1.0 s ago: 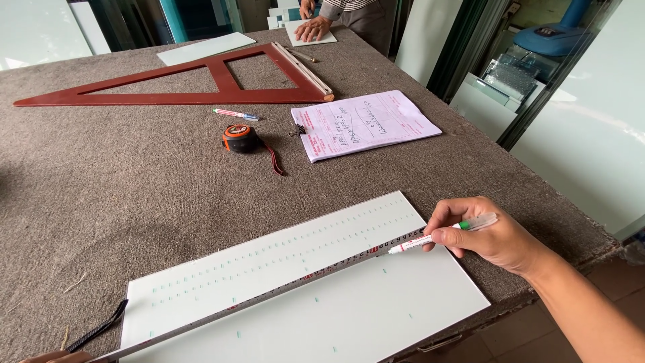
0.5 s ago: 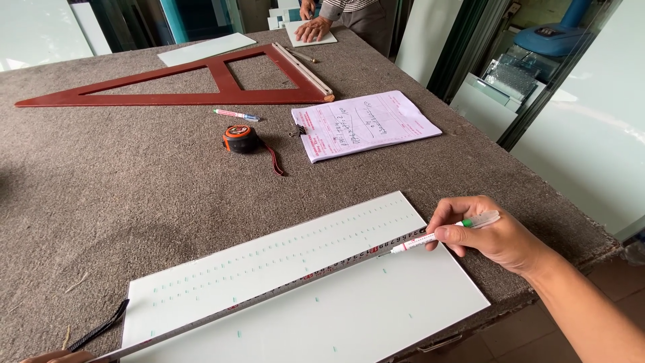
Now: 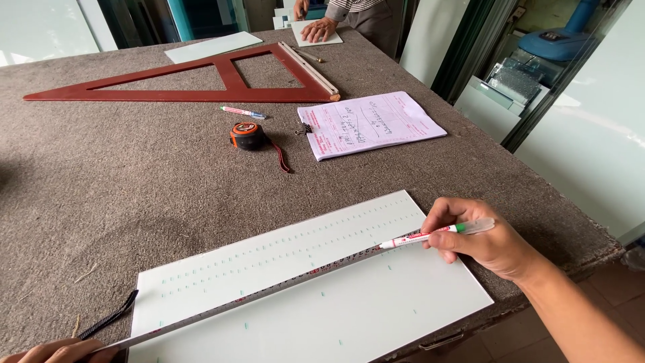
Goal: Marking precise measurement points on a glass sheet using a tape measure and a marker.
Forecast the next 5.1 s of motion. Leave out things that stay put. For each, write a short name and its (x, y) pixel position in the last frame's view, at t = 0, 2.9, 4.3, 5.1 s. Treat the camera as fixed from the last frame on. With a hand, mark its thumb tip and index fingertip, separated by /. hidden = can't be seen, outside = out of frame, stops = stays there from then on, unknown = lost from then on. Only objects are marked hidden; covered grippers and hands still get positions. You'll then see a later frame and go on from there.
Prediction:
left hand: (104, 348)/(104, 343) outside/(108, 351) (106, 362)/(106, 350) (111, 353)/(110, 346)
right hand: (433, 239)/(431, 236) (435, 240)/(440, 244) (430, 249)/(432, 249) (436, 245)/(439, 248)

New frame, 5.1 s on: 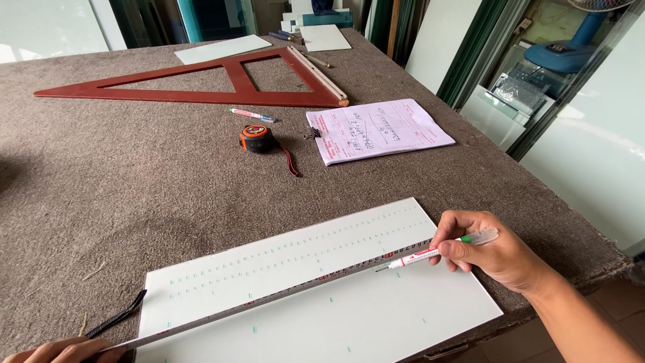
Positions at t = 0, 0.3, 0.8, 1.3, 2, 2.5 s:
right hand: (437, 249)/(440, 252) (446, 239)/(446, 246) (444, 231)/(444, 240) (435, 241)/(435, 248) (430, 242)/(433, 246) (429, 243)/(433, 249)

